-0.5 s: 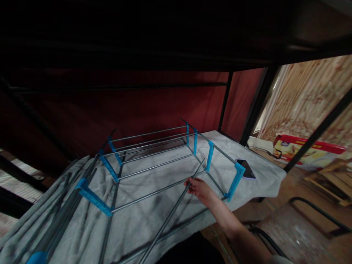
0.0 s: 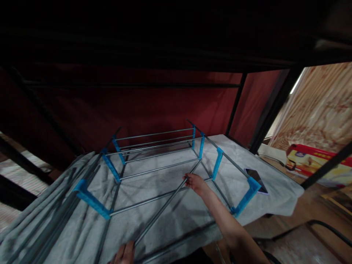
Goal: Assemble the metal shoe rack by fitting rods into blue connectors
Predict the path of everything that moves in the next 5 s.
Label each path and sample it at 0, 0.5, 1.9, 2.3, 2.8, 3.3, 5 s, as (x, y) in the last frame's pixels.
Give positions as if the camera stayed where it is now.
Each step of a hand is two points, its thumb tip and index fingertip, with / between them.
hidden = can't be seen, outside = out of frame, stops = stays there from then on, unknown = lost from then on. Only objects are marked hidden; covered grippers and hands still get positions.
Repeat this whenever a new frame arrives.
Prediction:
gray metal rod: (169, 200) (164, 181) (170, 165) (170, 165) (169, 165) (166, 166) (155, 162)
right hand: (187, 174)/(186, 176) (191, 162)/(191, 163) (176, 162)/(177, 161) (175, 161)/(176, 161) (175, 161)/(177, 160) (173, 158)/(175, 159) unknown

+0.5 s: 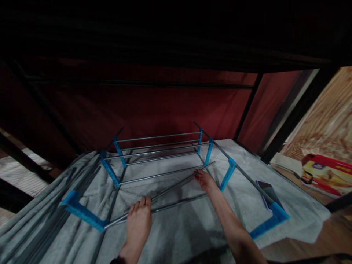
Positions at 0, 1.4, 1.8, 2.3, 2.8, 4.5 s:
gray metal rod: (168, 190) (174, 171) (174, 171) (173, 171) (171, 173) (159, 167)
left hand: (144, 208)/(150, 201) (118, 187)/(111, 181) (120, 187)/(113, 180) (120, 186)/(114, 179) (121, 186)/(117, 177) (208, 157)/(208, 153)
right hand: (198, 170)/(198, 172) (181, 168)/(182, 167) (181, 168)/(182, 167) (180, 167)/(182, 167) (179, 164)/(180, 166) unknown

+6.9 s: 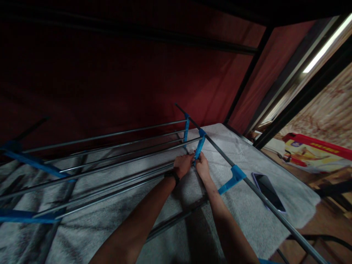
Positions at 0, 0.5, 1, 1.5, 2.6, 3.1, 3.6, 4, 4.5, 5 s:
gray metal rod: (124, 181) (126, 181) (132, 182) (129, 187) (120, 195) stops
left hand: (194, 160)/(195, 157) (194, 160)/(194, 158) (182, 170)/(185, 161) (171, 186)/(173, 171) outside outside outside outside (0, 203)/outside (1, 205)/outside
right hand: (197, 161)/(194, 153) (196, 160)/(193, 154) (196, 161)/(195, 154) (195, 160)/(197, 155) (105, 173)/(102, 170) (95, 177)/(98, 170) (94, 179)/(104, 171) (90, 180)/(101, 172) (89, 179)/(101, 171) (86, 185)/(81, 171)

